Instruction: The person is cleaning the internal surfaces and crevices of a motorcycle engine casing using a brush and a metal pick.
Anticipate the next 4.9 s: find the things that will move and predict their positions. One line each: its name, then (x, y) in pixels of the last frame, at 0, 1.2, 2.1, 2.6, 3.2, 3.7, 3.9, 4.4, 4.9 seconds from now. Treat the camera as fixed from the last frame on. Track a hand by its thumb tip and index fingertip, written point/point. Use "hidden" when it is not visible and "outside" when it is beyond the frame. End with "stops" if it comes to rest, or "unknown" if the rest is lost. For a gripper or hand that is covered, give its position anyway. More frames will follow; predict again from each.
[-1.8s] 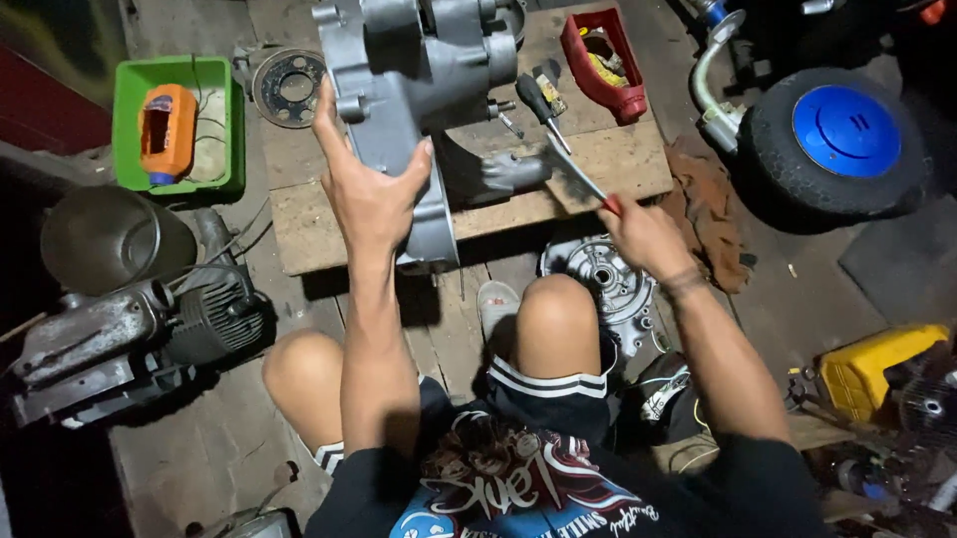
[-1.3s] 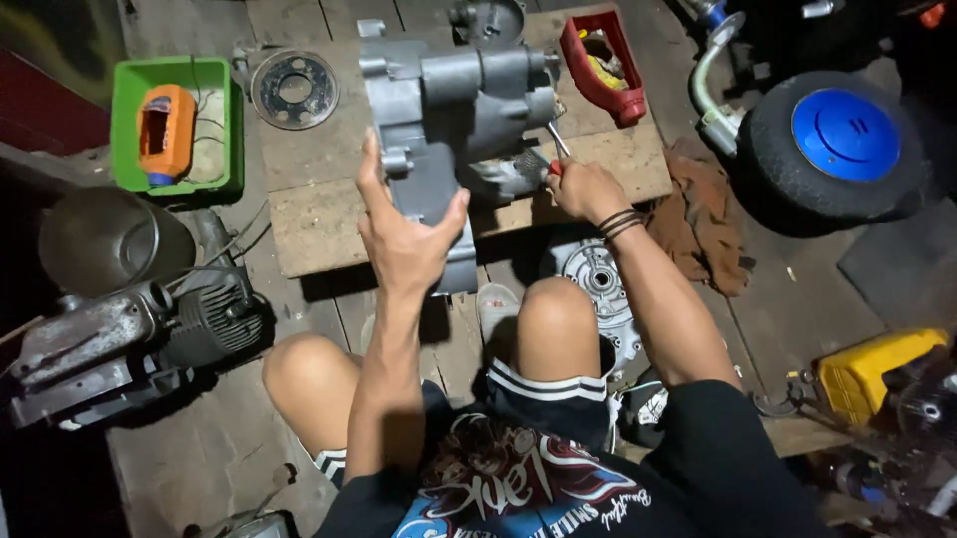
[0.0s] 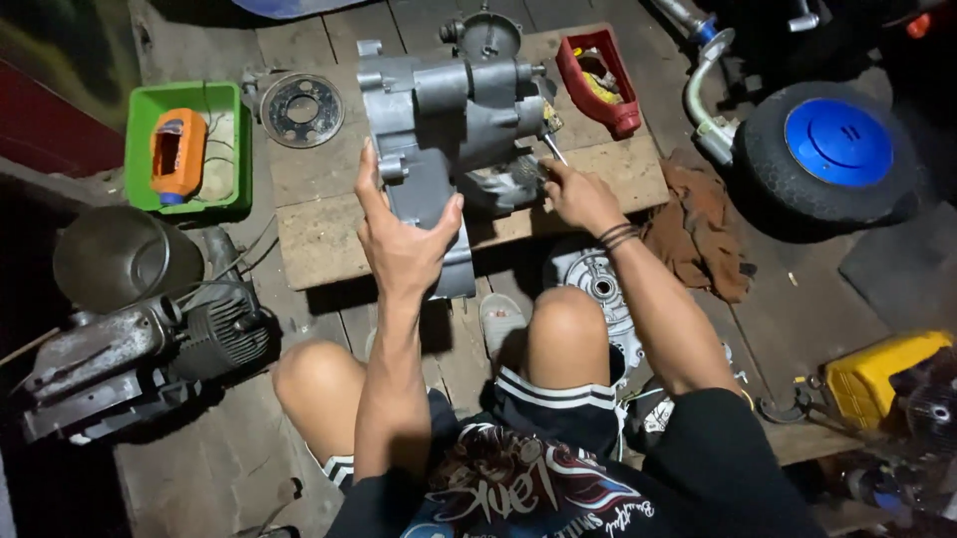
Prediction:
silver engine casing: (434, 146) (426, 135) (426, 141) (423, 140) (421, 142) (419, 133) (417, 135) stops
red-handled wire brush: (535, 173) (545, 175) (523, 160) (528, 168) (521, 164) (529, 166) (522, 161) (517, 158) (530, 169)
left hand: (455, 197)/(358, 137) (443, 184)/(345, 124) (433, 183)/(331, 129) (434, 181)/(333, 126) (437, 180)/(335, 125) (438, 181)/(339, 129) (434, 181)/(332, 122) stops
right hand: (546, 186)/(543, 163) (569, 212)/(566, 188) (535, 187)/(532, 163) (542, 198)/(537, 172) (537, 190)/(535, 169) (547, 194)/(545, 165) (539, 183)/(538, 160) (531, 182)/(528, 158) (550, 201)/(548, 175)

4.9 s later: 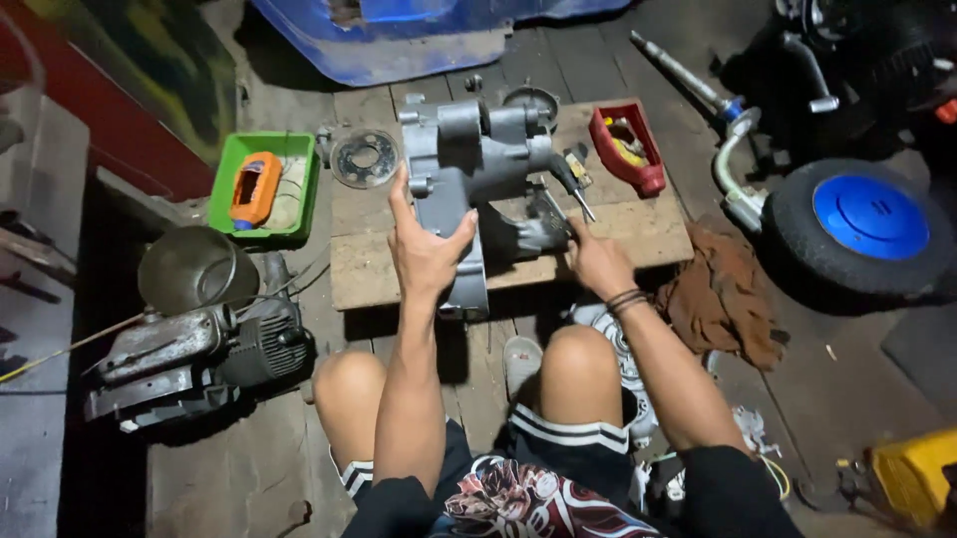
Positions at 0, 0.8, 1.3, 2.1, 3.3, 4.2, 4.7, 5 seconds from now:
red-handled wire brush: (555, 214) (564, 229) (549, 216) (569, 224) (557, 209) (562, 215) (550, 205) (576, 235)
right hand: (571, 243)/(571, 221) (583, 266)/(583, 245) (567, 252)/(566, 230) (586, 262)/(586, 243) (572, 244)/(572, 222) (580, 247)/(577, 229) (564, 229)/(564, 208) (591, 268)/(595, 251)

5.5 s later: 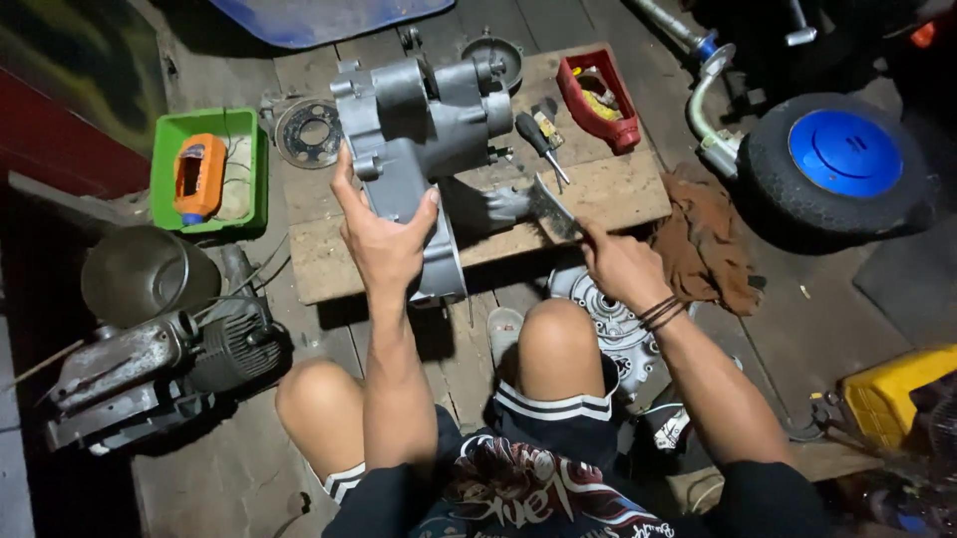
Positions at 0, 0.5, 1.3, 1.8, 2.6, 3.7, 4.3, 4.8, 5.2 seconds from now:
silver engine casing: (413, 148) (413, 146) (401, 124) (391, 118) (386, 116) stops
red-handled wire brush: (558, 212) (553, 204) (512, 181) (523, 188) (471, 174) (464, 159) (490, 181) (460, 156) (458, 152)
left hand: (436, 186)/(338, 134) (431, 187)/(333, 137) (398, 124)/(318, 86) (385, 108)/(307, 73) stops
right hand: (584, 248)/(582, 227) (579, 242)/(578, 218) (529, 220)/(531, 195) (543, 228)/(543, 204) (493, 204)/(487, 176) (477, 173)/(478, 158) (514, 206)/(509, 184) (473, 171)/(470, 150) (472, 169)/(471, 146)

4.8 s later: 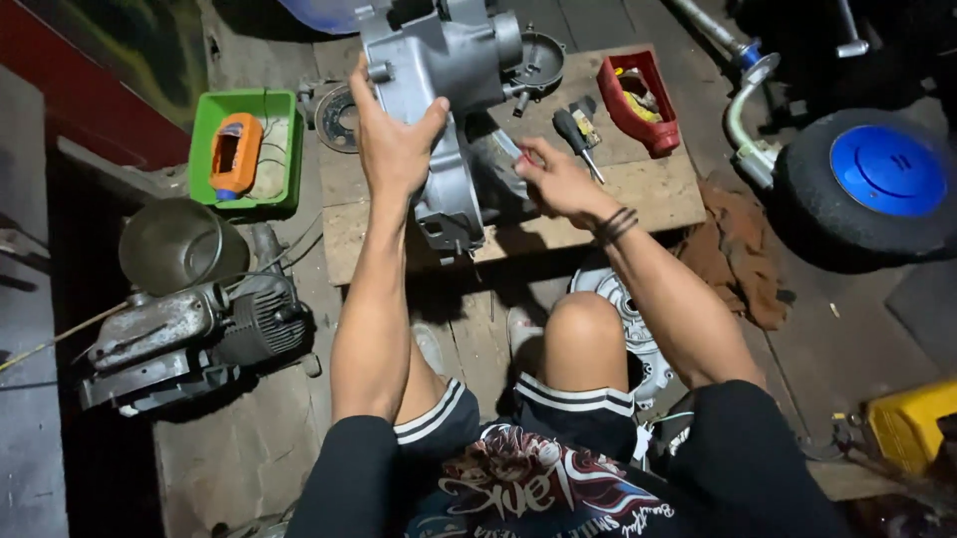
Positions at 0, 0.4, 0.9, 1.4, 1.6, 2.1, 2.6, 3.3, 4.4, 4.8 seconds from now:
silver engine casing: (441, 105) (438, 107) (439, 110) (443, 109) (446, 114) (444, 114) (449, 119) (458, 122) stops
red-handled wire brush: (505, 149) (503, 145) (526, 169) (548, 180) (554, 172) (529, 179) (566, 173) (555, 189) (577, 192) (556, 190)
left hand: (442, 103)/(368, 62) (440, 103)/(365, 62) (444, 108)/(368, 66) (445, 108)/(371, 57) (447, 112)/(374, 62) (445, 111)/(369, 69) (450, 121)/(377, 65) (456, 121)/(391, 51) stops
right hand: (518, 165)/(515, 144) (517, 163)/(516, 141) (544, 191)/(543, 170) (575, 207)/(568, 183) (598, 201)/(573, 173) (549, 211)/(548, 190) (637, 173)/(613, 161) (587, 191)/(609, 191) (613, 195)/(639, 190) (584, 193)/(611, 195)

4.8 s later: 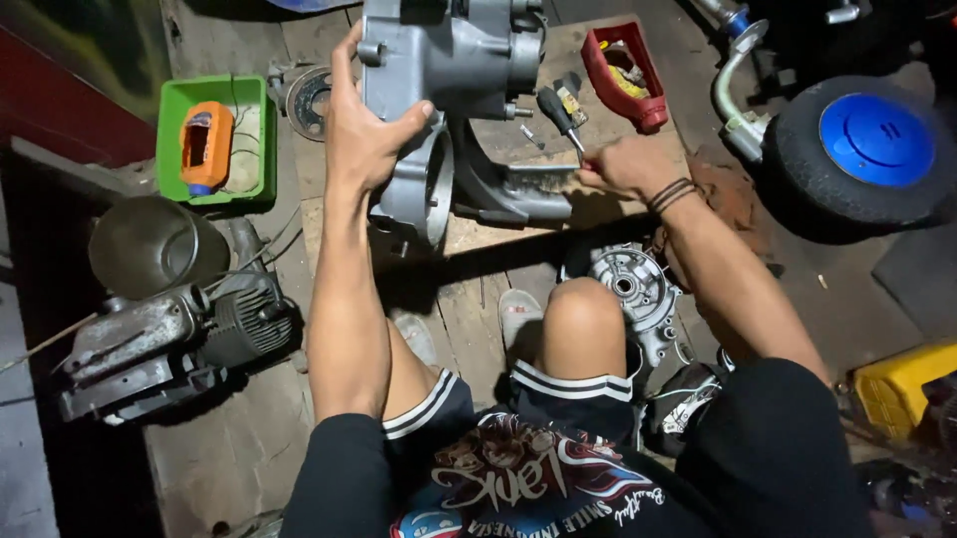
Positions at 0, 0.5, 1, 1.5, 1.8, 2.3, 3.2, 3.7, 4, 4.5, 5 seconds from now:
red-handled wire brush: (544, 172) (570, 178) (554, 174) (553, 175) (552, 176) (571, 177) (548, 174) (550, 174) (559, 175) (558, 177) (542, 172)
right hand: (573, 174)/(601, 175) (604, 183)/(631, 181) (581, 182)/(613, 180) (583, 182)/(606, 186) (582, 185)/(608, 188) (602, 186)/(628, 187) (574, 187)/(600, 184) (582, 183)/(614, 182) (586, 190)/(611, 182) (587, 188)/(618, 182) (570, 181)/(598, 176)

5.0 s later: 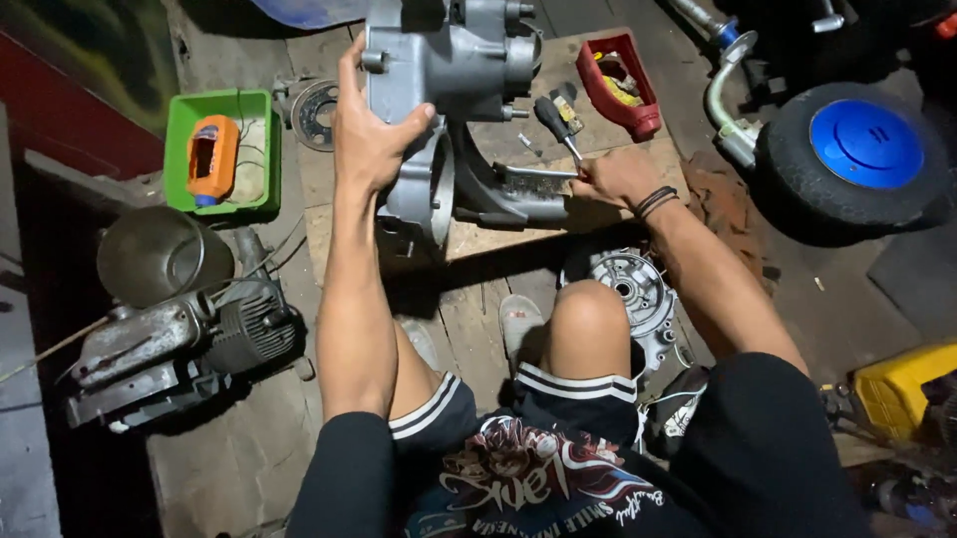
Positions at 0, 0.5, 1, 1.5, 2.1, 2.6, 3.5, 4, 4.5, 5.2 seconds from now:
red-handled wire brush: (541, 176) (572, 177) (545, 174) (555, 176) (566, 177) (539, 174) (561, 183) (548, 177) (556, 175) (513, 156)
right hand: (569, 184)/(596, 179) (604, 187)/(633, 183) (570, 185)/(596, 183) (580, 192)/(609, 181) (597, 186)/(624, 182) (565, 184)/(587, 188) (580, 203)/(605, 213) (569, 197)/(592, 200) (576, 193)/(600, 199) (531, 178)/(550, 181)

